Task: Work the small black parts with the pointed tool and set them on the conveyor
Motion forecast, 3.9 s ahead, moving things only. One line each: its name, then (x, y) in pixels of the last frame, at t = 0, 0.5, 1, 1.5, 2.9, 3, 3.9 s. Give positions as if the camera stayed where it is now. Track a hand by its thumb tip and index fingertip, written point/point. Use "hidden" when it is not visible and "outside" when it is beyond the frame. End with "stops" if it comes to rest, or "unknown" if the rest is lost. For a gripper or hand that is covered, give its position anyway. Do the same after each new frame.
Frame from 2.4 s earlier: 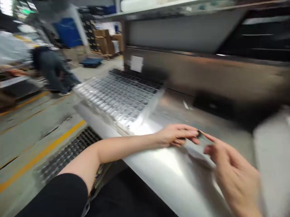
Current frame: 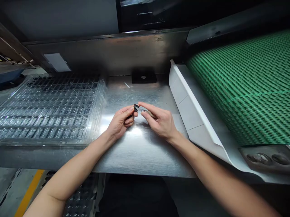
pointed trimming knife with pale handle: (145, 111) (145, 112) (145, 112) (150, 105) (151, 112) (151, 112) (141, 123)
small black plastic part: (136, 107) (136, 107) (136, 108) (136, 108) (139, 111) (140, 112) (132, 117)
left hand: (136, 107)/(138, 107) (136, 107)/(137, 108) (136, 108)/(137, 108) (137, 107)/(140, 107) (140, 110)/(141, 110) (141, 111)/(142, 110) (134, 110)/(132, 111)
right hand: (143, 112)/(139, 104) (143, 112)/(138, 104) (143, 113)/(138, 103) (149, 106)/(145, 98) (142, 111)/(143, 116) (141, 111)/(143, 117) (141, 122)/(132, 117)

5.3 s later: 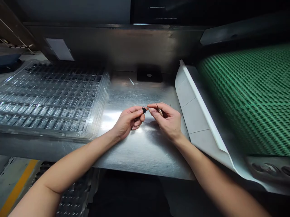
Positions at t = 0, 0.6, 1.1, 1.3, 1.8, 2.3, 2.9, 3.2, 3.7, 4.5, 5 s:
pointed trimming knife with pale handle: (159, 110) (156, 112) (156, 113) (155, 112) (158, 109) (158, 108) (157, 109) (153, 111) stops
left hand: (147, 110)/(146, 110) (148, 111)/(146, 114) (148, 109)/(147, 116) (146, 107)/(147, 117) (147, 109)/(147, 108) (149, 113)/(149, 107) (145, 108)/(146, 104) (143, 105)/(145, 102) stops

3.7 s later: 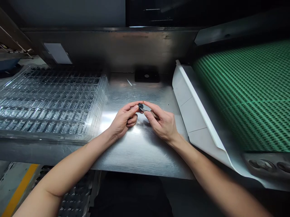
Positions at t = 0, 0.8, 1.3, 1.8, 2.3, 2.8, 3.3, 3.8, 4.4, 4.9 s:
pointed trimming knife with pale handle: (150, 112) (150, 112) (151, 112) (151, 111) (151, 112) (151, 112) (153, 111) (160, 109) (157, 112) (156, 112)
small black plastic part: (141, 107) (141, 107) (140, 107) (140, 108) (141, 107) (141, 108) (140, 108) (142, 111) stops
left hand: (141, 106)/(142, 102) (141, 106)/(143, 103) (140, 106)/(143, 103) (140, 106)/(143, 103) (140, 106)/(143, 103) (140, 106)/(143, 104) (141, 106)/(144, 105) (143, 109)/(145, 107) stops
right hand: (146, 112)/(143, 102) (146, 111)/(143, 102) (146, 111)/(143, 102) (148, 111)/(144, 101) (147, 112)/(145, 101) (147, 112)/(145, 101) (147, 111)/(148, 98) (152, 107)/(151, 100) (147, 112)/(146, 116) (147, 112)/(147, 115)

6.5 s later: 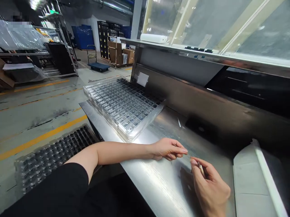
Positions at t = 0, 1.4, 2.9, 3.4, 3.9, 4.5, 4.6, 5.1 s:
pointed trimming knife with pale handle: (201, 169) hidden hidden (183, 161) (198, 162) (222, 172) (223, 172) (212, 168)
left hand: (194, 154)/(184, 152) (113, 71)/(118, 75) (122, 80)/(120, 82) (125, 77)/(126, 77) unknown

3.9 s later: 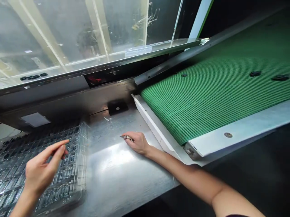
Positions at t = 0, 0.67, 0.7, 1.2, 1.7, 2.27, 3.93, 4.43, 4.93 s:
pointed trimming knife with pale handle: (128, 138) (134, 133) (134, 132) (133, 134) (129, 155) (151, 115) (166, 76) (137, 99) (120, 135)
right hand: (126, 138)/(121, 137) (130, 132)/(126, 127) (130, 132)/(126, 128) (126, 132)/(125, 136) (120, 146)/(122, 151) (152, 111)/(149, 115) (170, 80)/(170, 77) (140, 100)/(138, 101) (125, 130)/(121, 132)

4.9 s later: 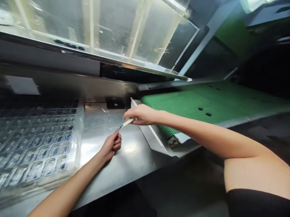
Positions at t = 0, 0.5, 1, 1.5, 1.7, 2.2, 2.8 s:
pointed trimming knife with pale handle: (126, 123) (215, 105) (207, 106) (199, 106) (195, 106) (193, 93) (122, 120)
small black plastic part: hidden (112, 142) (112, 143) (116, 142) (116, 141) (116, 139) (116, 136)
small black plastic part: (200, 109) (200, 109) (200, 109) (200, 110) (188, 112) (158, 118) (117, 127)
left hand: (120, 128)/(120, 137) (121, 130)/(121, 134) (124, 132)/(124, 137) (125, 133)/(125, 138) (126, 133)/(125, 138) (125, 134)/(125, 138) (113, 125)/(119, 130)
right hand: (132, 120)/(128, 121) (204, 108)/(210, 109) (201, 109)/(204, 110) (197, 109)/(201, 110) (197, 109)/(200, 110) (188, 96)/(187, 96) (118, 124)/(118, 125)

